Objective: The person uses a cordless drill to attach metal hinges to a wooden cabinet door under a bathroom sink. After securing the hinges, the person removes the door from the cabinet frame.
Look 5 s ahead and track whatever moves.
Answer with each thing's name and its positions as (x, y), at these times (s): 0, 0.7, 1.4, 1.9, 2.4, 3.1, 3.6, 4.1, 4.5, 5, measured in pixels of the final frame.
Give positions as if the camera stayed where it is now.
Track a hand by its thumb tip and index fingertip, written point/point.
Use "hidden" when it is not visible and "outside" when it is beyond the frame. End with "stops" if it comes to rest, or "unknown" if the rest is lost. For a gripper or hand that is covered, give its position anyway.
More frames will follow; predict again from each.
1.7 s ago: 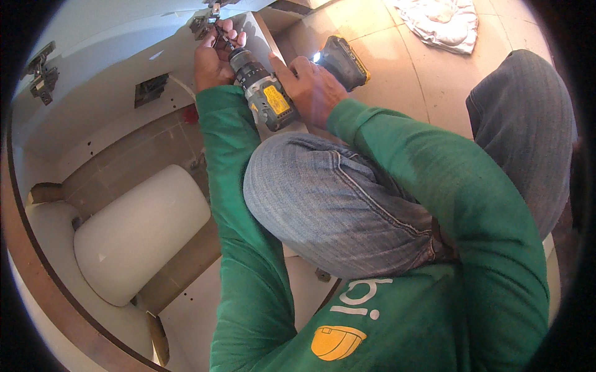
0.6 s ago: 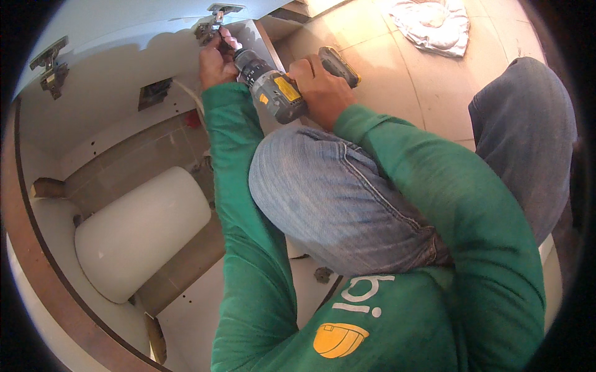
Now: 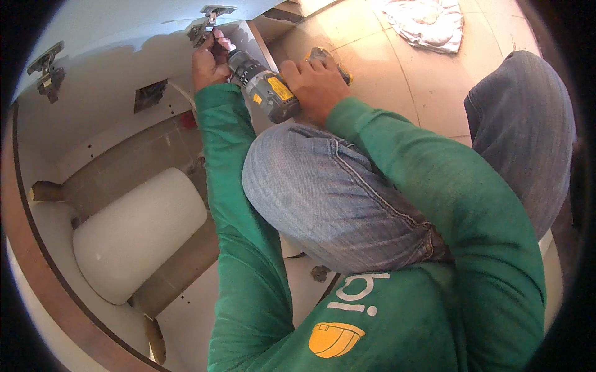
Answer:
grey and yellow cordless drill: (274, 91) (267, 92) (264, 98) (265, 97) (267, 96) (267, 95) (270, 95) (272, 91) (272, 91) (261, 92)
left hand: (208, 34)/(215, 33) (207, 36)/(217, 33) (207, 31)/(215, 31) (206, 34)/(213, 27) (208, 34)/(215, 30) (215, 35)/(230, 35) (261, 62)/(256, 80) (262, 65)/(256, 80) (262, 66)/(256, 81) (255, 61)/(242, 79)
right hand: (296, 95)/(287, 69) (286, 96)/(278, 72) (281, 93)/(277, 76) (284, 95)/(275, 76) (283, 97)/(275, 75) (282, 88)/(278, 74) (284, 89)/(278, 69) (283, 87)/(283, 73) (285, 88)/(281, 74) (278, 97)/(272, 75)

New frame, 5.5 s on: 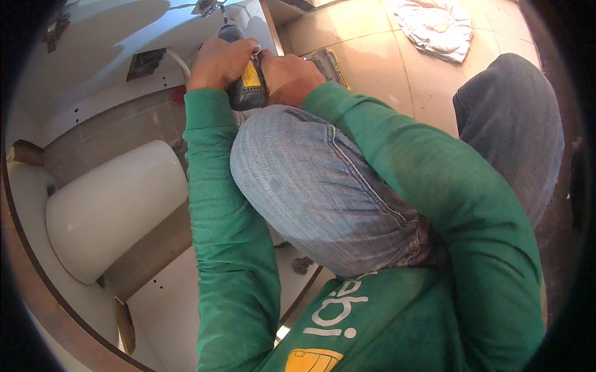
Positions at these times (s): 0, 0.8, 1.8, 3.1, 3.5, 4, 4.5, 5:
grey and yellow cordless drill: (250, 76) (248, 75) (245, 74) (317, 59) (328, 59) (272, 77) (247, 74) (245, 71)
left hand: (253, 43)/(235, 58) (252, 43)/(235, 55) (249, 41)/(232, 54) (218, 13)/(216, 14) (221, 8)/(221, 8) (240, 18)/(248, 19) (243, 20)/(246, 21) (238, 19)/(245, 20)
right hand: (267, 100)/(266, 61) (266, 99)/(266, 63) (264, 99)/(264, 63) (326, 82)/(329, 51) (342, 84)/(339, 49) (303, 91)/(290, 54) (273, 94)/(265, 51) (269, 95)/(269, 55)

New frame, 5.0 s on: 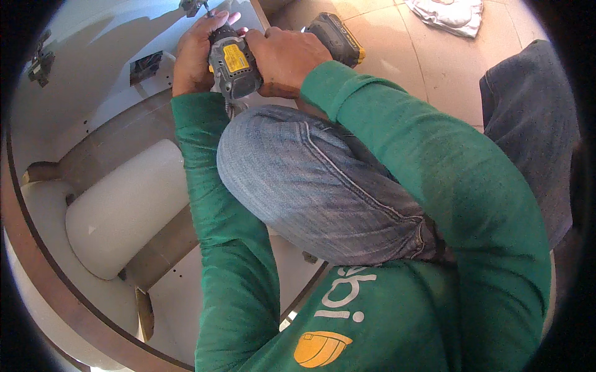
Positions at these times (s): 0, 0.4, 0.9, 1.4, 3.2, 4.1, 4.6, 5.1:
grey and yellow cordless drill: (236, 61) (212, 53) (213, 52) (327, 34) (217, 60) (180, 80) (115, 114) (132, 115)
left hand: (218, 13)/(229, 11) (222, 41)/(218, 50) (223, 43)/(219, 47) (228, 7)/(222, 16) (117, 51)/(123, 43) (89, 41)/(103, 28) (60, 52)/(69, 34) (64, 68)/(79, 45)
right hand: (263, 81)/(258, 42) (245, 71)/(247, 52) (245, 72)/(248, 54) (345, 55)/(341, 26) (235, 87)/(190, 45) (203, 107)/(158, 48) (153, 121)/(97, 95) (173, 127)/(110, 94)

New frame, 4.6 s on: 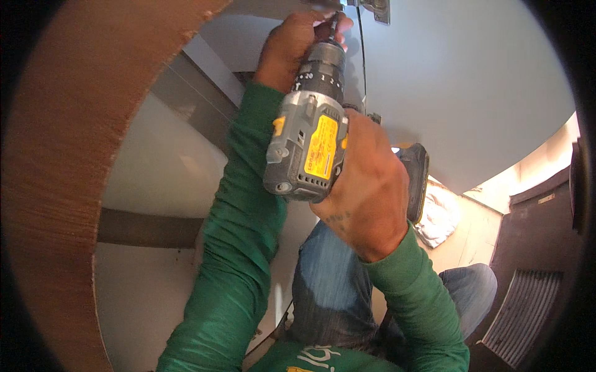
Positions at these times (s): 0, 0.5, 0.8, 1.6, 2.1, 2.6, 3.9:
grey and yellow cordless drill: (312, 139) (302, 150) (308, 134) (296, 120) (298, 111) (302, 110) (295, 107)
left hand: (327, 11)/(344, 21) (310, 23)/(323, 31) (317, 14)/(331, 22) (300, 7)/(324, 23) (337, 130)/(285, 68) (325, 135)/(286, 68) (320, 135)/(280, 64)
right hand: (318, 181)/(344, 127) (307, 192)/(328, 127) (309, 171)/(338, 117) (301, 157)/(328, 113) (313, 144)/(332, 119) (304, 142)/(329, 122) (298, 142)/(325, 122)

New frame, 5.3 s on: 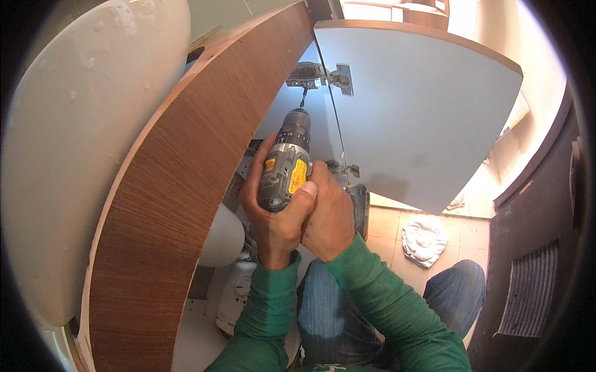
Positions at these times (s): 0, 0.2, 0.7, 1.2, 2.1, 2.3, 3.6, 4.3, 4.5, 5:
grey and yellow cordless drill: (289, 169) (287, 168) (285, 165) (286, 158) (419, 261) (469, 291) (461, 192) (455, 172) stops
left hand: (307, 188)/(275, 139) (306, 186)/(275, 137) (305, 181)/(275, 133) (306, 172)/(278, 129) (340, 155)/(329, 130) (357, 122)/(323, 99) (390, 121)/(325, 105) (379, 232)/(335, 223) (367, 297)/(332, 288) (395, 282)/(364, 253)
right hand: (292, 195)/(309, 179) (291, 193)/(309, 179) (293, 188)/(308, 175) (293, 183)/(310, 170) (419, 294)/(414, 270) (463, 310)/(461, 284) (450, 199)/(461, 182) (445, 171)/(452, 162) (441, 178)/(447, 170) (451, 183)/(462, 172)

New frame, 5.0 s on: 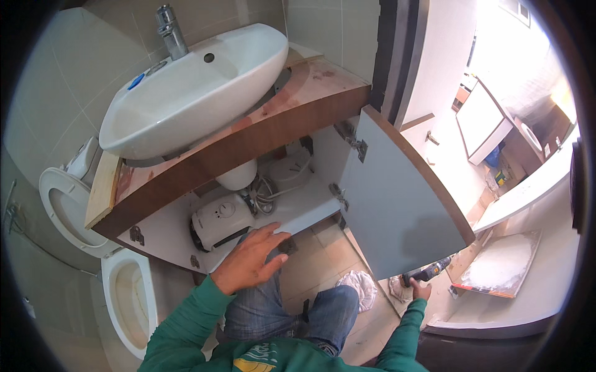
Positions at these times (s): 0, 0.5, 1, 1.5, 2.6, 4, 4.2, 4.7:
brown cabinet door with white inner face: (400, 197) (404, 197) (368, 220) (334, 199) (317, 189) stops
left hand: (283, 261)/(286, 234) (281, 277)/(279, 248) (252, 266)/(242, 243) (214, 265)/(205, 253) (225, 265)/(220, 250) (238, 239)/(227, 220) (236, 244)/(226, 229) (248, 240)/(233, 219)
right hand: (413, 279)/(431, 282) (469, 263)/(465, 244) (437, 302)/(427, 263) (310, 295)/(316, 297) (328, 291)/(333, 285) (351, 258)/(343, 258) (348, 219)/(339, 219) (347, 212)/(336, 214)

